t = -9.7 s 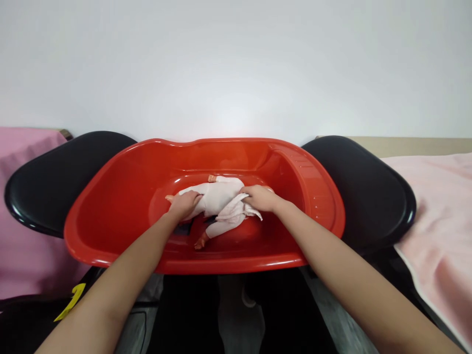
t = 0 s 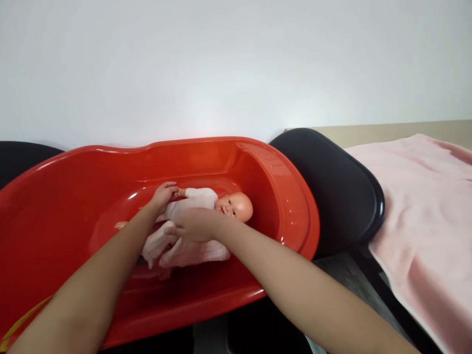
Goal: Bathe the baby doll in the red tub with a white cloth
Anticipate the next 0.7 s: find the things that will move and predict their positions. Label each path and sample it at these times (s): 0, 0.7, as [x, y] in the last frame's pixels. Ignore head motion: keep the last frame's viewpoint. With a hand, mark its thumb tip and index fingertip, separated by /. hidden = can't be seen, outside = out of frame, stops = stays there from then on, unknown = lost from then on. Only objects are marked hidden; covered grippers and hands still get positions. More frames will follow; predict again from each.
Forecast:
white cloth: [181, 248] [197, 202]
baby doll with white body: [190, 207] [185, 229]
right hand: [175, 232]/[175, 233] [193, 174]/[189, 184]

